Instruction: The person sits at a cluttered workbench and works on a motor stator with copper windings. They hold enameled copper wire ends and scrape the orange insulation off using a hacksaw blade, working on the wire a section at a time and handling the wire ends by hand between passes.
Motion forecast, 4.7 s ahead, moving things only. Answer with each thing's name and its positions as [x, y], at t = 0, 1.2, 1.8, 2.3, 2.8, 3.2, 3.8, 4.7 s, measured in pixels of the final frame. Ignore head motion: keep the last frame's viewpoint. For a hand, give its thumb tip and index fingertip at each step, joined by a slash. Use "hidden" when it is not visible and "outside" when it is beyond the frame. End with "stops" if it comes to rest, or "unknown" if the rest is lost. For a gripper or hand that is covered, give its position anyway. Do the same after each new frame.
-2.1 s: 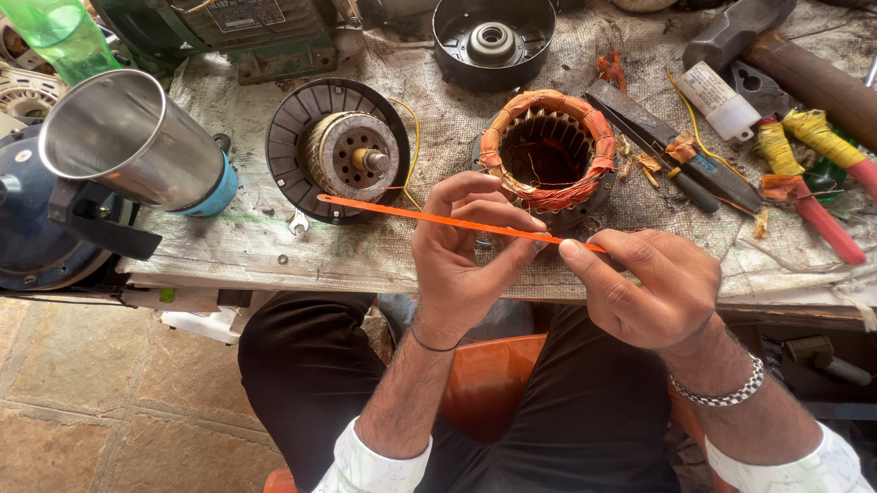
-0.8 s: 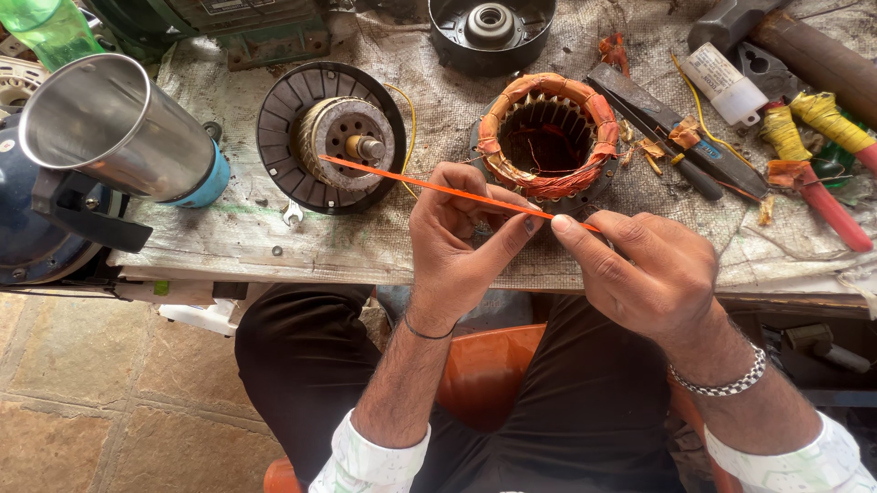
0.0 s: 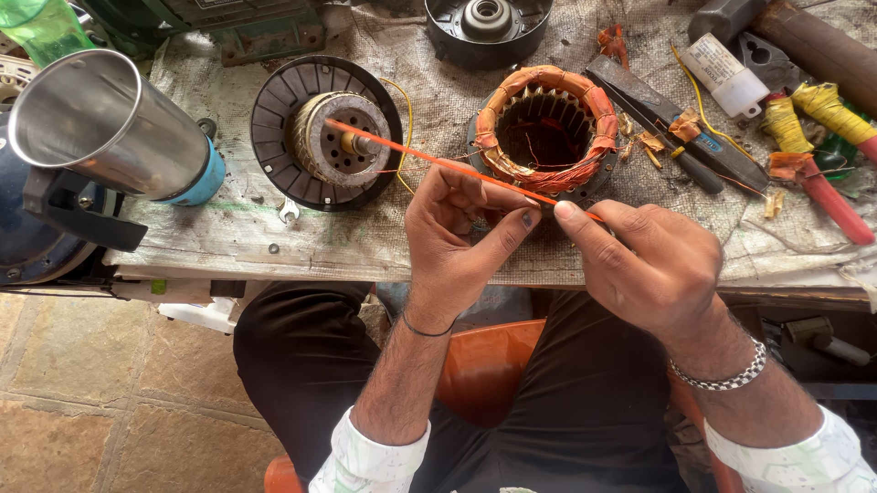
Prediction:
orange hacksaw blade: [513, 188] [509, 201] [510, 201] [507, 207] [509, 206] [511, 205] [512, 197] [536, 196]
left hand: [526, 211]/[490, 195] [522, 208]/[471, 187] [526, 209]/[473, 191] [526, 216]/[475, 192] [526, 215]/[484, 179] [530, 211]/[490, 172] [532, 207]/[492, 164] [541, 214]/[497, 144]
right hand: [586, 222]/[566, 211] [589, 228]/[564, 210] [593, 226]/[563, 214] [590, 228]/[566, 221] [592, 226]/[566, 219] [593, 226]/[561, 214] [584, 213]/[571, 193] [562, 197]/[562, 182]

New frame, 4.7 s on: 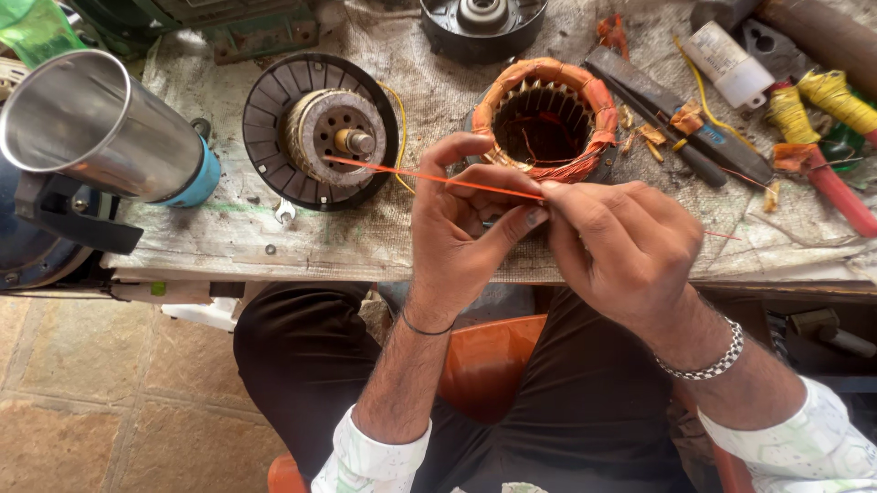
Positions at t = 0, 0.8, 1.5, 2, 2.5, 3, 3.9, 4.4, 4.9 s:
orange hacksaw blade: [526, 194] [522, 199] [518, 202] [524, 197] [527, 193] [545, 181] [525, 185] [520, 189] [520, 193]
left hand: [533, 212]/[487, 142] [523, 202]/[484, 132] [512, 201]/[470, 138] [515, 200]/[472, 135] [512, 199]/[469, 123] [521, 197]/[476, 115] [512, 197]/[463, 111] [506, 200]/[461, 113] [513, 197]/[464, 110]
right hand: [553, 195]/[551, 179] [577, 192]/[570, 179] [563, 214]/[552, 201] [562, 206]/[554, 191] [567, 203]/[559, 192] [578, 195]/[568, 181] [560, 201]/[546, 190] stops

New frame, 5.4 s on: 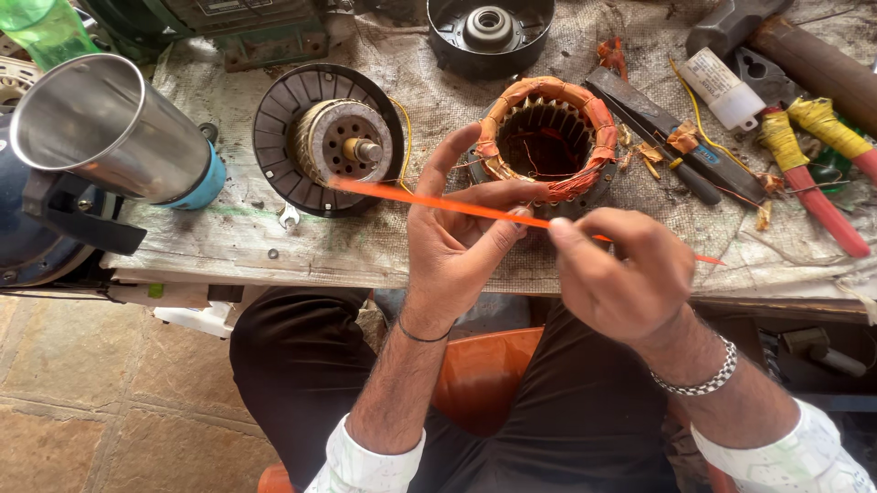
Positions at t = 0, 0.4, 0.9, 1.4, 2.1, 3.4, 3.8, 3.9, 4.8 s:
orange hacksaw blade: [529, 220] [537, 197] hidden hidden [526, 229] hidden hidden [536, 200] hidden
right hand: [571, 223]/[563, 214] [573, 216]/[562, 206] [580, 216]/[576, 197] [575, 215]/[565, 201] [569, 228]/[563, 223] [584, 212]/[577, 199] [578, 218]/[572, 199] [570, 219]/[561, 209] [581, 212]/[570, 199]

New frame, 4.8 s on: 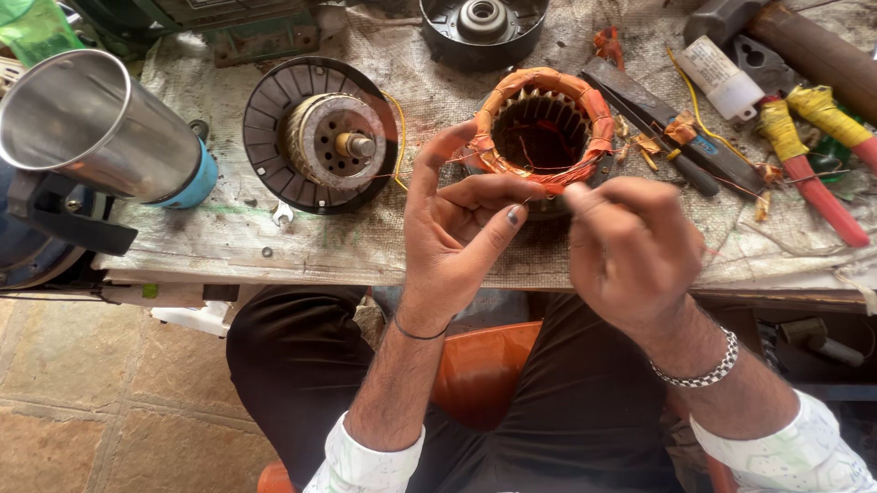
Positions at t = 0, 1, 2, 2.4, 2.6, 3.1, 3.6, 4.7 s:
orange hacksaw blade: hidden [537, 191] [534, 191] [527, 210] [540, 193] [541, 188] [555, 181] hidden

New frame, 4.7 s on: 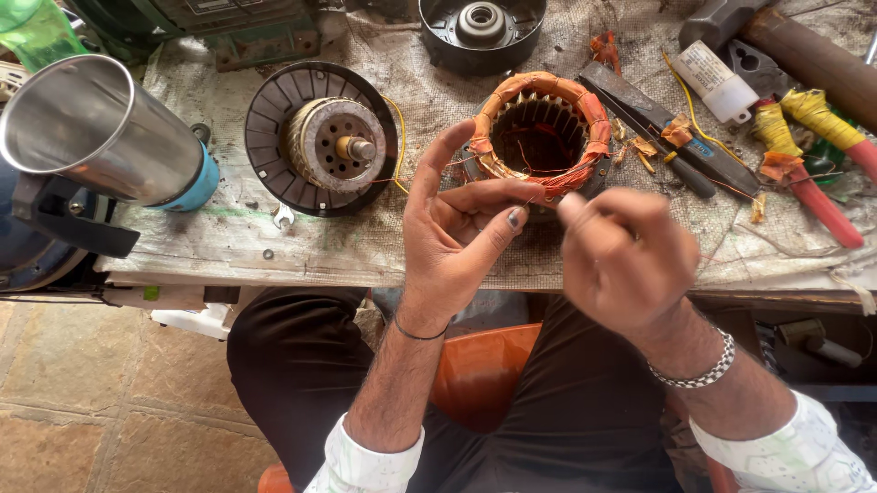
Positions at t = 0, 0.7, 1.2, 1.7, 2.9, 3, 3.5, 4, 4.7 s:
orange hacksaw blade: hidden [553, 179] [539, 197] [532, 205] [534, 209] [533, 217] [534, 218] [524, 249] [553, 233]
left hand: [518, 210]/[468, 123] [519, 210]/[468, 123] [523, 211]/[472, 127] [526, 210]/[474, 125] [533, 222]/[499, 153] [534, 223]/[501, 153] [534, 224]/[501, 156] [538, 225]/[509, 165] [567, 231]/[544, 197]
right hand: [575, 215]/[566, 197] [583, 209]/[576, 189] [576, 213]/[567, 200] [564, 218]/[555, 212] [575, 215]/[582, 209] [572, 220]/[576, 213] [558, 223]/[572, 217] [568, 231]/[600, 233] [607, 225]/[657, 224]

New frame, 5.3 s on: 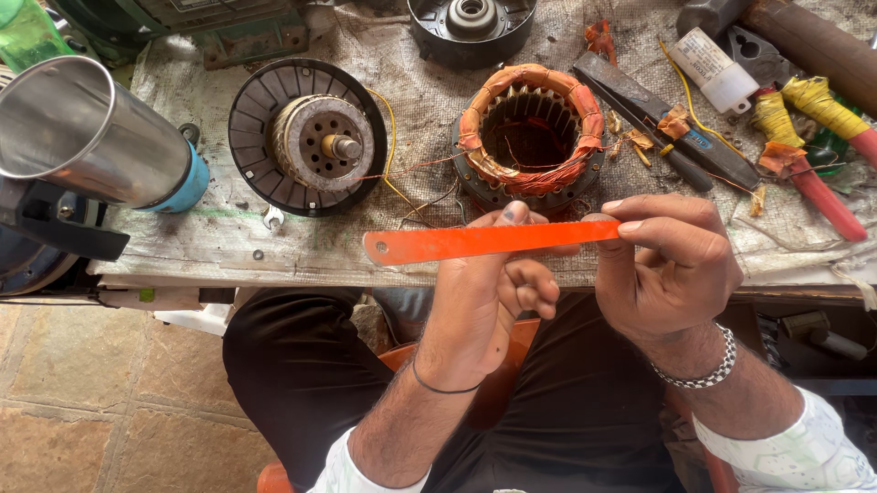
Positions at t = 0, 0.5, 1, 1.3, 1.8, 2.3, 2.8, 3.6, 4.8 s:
orange hacksaw blade: [537, 236] [523, 222] [526, 222] [528, 226] [532, 235] [535, 255] [531, 233] [531, 237] [523, 231]
left hand: [507, 211]/[539, 232] [520, 236]/[533, 233] [514, 248]/[521, 231] [515, 248]/[523, 232] [516, 257]/[521, 243] [516, 265]/[515, 255] [513, 266]/[520, 237] [493, 267]/[506, 247] [498, 260]/[509, 238]
right hand: [595, 224]/[643, 225] [583, 209]/[612, 209] [562, 226]/[536, 214] [559, 234]/[535, 220] [553, 242]/[540, 237] [563, 243]/[561, 242] [552, 237]/[539, 229] [559, 232]/[551, 230] [550, 236]/[537, 227]

